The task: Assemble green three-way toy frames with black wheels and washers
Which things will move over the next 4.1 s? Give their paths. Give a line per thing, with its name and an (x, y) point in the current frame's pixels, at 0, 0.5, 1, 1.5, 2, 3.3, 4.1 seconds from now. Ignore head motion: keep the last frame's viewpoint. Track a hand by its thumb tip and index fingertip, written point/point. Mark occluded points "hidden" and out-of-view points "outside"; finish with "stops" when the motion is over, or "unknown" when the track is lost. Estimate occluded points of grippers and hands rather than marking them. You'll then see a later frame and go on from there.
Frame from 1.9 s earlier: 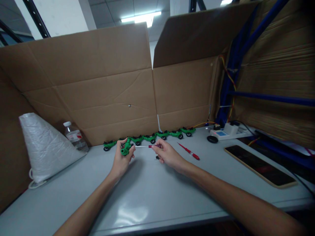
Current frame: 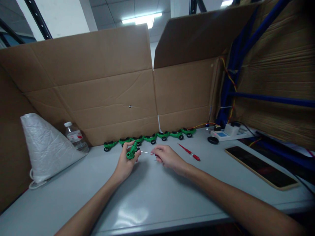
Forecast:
right hand: (153, 151)/(152, 154) (151, 156)/(150, 154) (155, 156)/(150, 153) (156, 155)/(152, 157) (152, 157)/(152, 159) (155, 151)/(157, 158) (156, 153)/(154, 156)

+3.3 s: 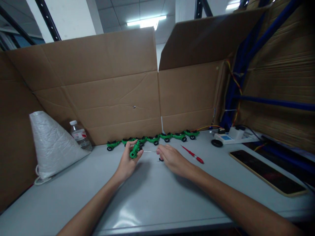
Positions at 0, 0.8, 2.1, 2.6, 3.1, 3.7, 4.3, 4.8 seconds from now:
green three-way toy frame: (135, 151) (135, 151) (135, 151) (135, 150) (135, 151) (139, 154) stops
purple-handled screwdriver: (158, 152) (158, 153) (158, 151) (158, 150) (159, 154) (161, 156) (159, 163) (160, 159)
left hand: (143, 151)/(138, 144) (144, 151)/(138, 145) (144, 151)/(138, 145) (143, 151)/(138, 145) (144, 151)/(138, 144) (150, 155)/(146, 148) (151, 157)/(148, 148) (150, 157)/(147, 145)
right hand: (158, 152)/(160, 159) (160, 154)/(157, 156) (160, 153)/(155, 153) (160, 152)/(156, 154) (158, 155)/(153, 152) (155, 156)/(156, 156) (152, 160)/(152, 160) (157, 158)/(155, 156)

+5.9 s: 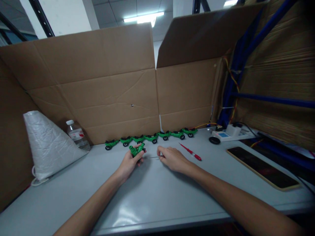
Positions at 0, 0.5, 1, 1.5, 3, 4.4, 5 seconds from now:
green three-way toy frame: (137, 150) (139, 153) (144, 155) (143, 157) (144, 159) (145, 158) (136, 151)
purple-handled screwdriver: (160, 157) (161, 152) (160, 153) (159, 153) (158, 154) (157, 153) (164, 145)
small black plastic part: (145, 150) (147, 152) (149, 155) (149, 155) (150, 158) (151, 157) (160, 141)
left hand: (146, 152)/(142, 145) (146, 153)/(144, 148) (148, 160)/(147, 146) (149, 160)/(147, 152) (150, 162)/(150, 154) (152, 162)/(148, 153) (144, 151)/(140, 147)
right hand: (162, 158)/(159, 156) (156, 151)/(158, 154) (149, 152)/(151, 158) (149, 154)/(152, 159) (148, 155)/(154, 162) (149, 154)/(155, 160) (159, 144)/(158, 144)

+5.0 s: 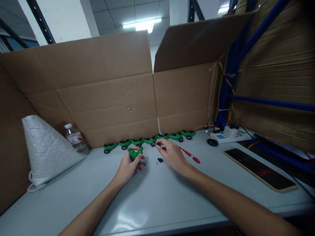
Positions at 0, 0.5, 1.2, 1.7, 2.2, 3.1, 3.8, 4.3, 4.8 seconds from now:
green three-way toy frame: (135, 154) (138, 155) (138, 155) (139, 155) (140, 157) (140, 157) (141, 157) (141, 157) (142, 159)
small black plastic part: (159, 144) (160, 151) (160, 157) (160, 157) hidden hidden hidden hidden hidden
left hand: (143, 153)/(138, 150) (142, 151)/(140, 153) (140, 150)/(139, 153) (140, 150)/(139, 151) (141, 151)/(141, 157) (144, 155)/(142, 156) (143, 153)/(141, 157) (143, 153)/(142, 156) (145, 155)/(144, 158)
right hand: (158, 146)/(156, 146) (160, 153)/(161, 151) (161, 151)/(163, 152) (171, 151)/(168, 150) (150, 156)/(149, 152) (152, 154)/(155, 161) (156, 158)/(157, 159) (155, 156)/(156, 158) (156, 152)/(156, 155)

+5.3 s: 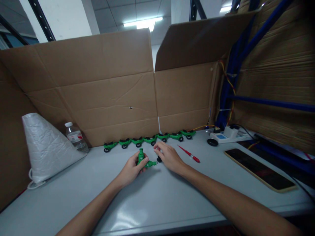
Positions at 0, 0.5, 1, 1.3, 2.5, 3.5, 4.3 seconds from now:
green three-way toy frame: (145, 161) (146, 162) (143, 158) (142, 156) (140, 155) (142, 158) (153, 166)
black ring washer: hidden hidden (150, 151) (150, 151) (154, 157) stops
left hand: (149, 158)/(147, 160) (150, 161)/(151, 155) (147, 161)/(146, 154) (146, 160)/(144, 153) (143, 152)/(142, 155) (141, 151)/(144, 156) (151, 164)/(150, 160)
right hand: (156, 150)/(154, 151) (149, 156)/(148, 153) (151, 153)/(151, 154) (150, 152)/(153, 156) (156, 159)/(154, 158) (152, 152)/(150, 153) (153, 150)/(153, 155)

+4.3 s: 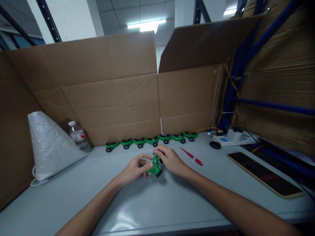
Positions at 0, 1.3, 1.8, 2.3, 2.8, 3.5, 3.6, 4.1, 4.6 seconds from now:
green three-way toy frame: (156, 167) (137, 157) (139, 157) (139, 158) (138, 157) (139, 157) (141, 159) stops
red screwdriver: (193, 157) hidden (154, 154) (152, 157) (154, 158) (152, 160) (159, 163) (154, 165) (158, 167)
white ring washer: hidden (140, 152) (144, 154) (141, 156) (142, 156) (145, 159) (146, 163) (146, 165) (150, 160)
left hand: (153, 165)/(152, 161) (138, 149)/(140, 153) (141, 150)/(144, 155) (140, 150)/(146, 156) (140, 149)/(144, 153) (144, 153)/(142, 159) (146, 155)/(143, 161) (147, 156)/(144, 161) (149, 162)/(146, 163)
right hand: (156, 151)/(155, 156) (179, 146)/(176, 145) (155, 157)/(149, 156) (153, 159)/(148, 157) (152, 159)/(151, 158) (153, 161)/(153, 164) (152, 164)/(155, 168) (152, 166)/(153, 166) (151, 170)/(158, 171)

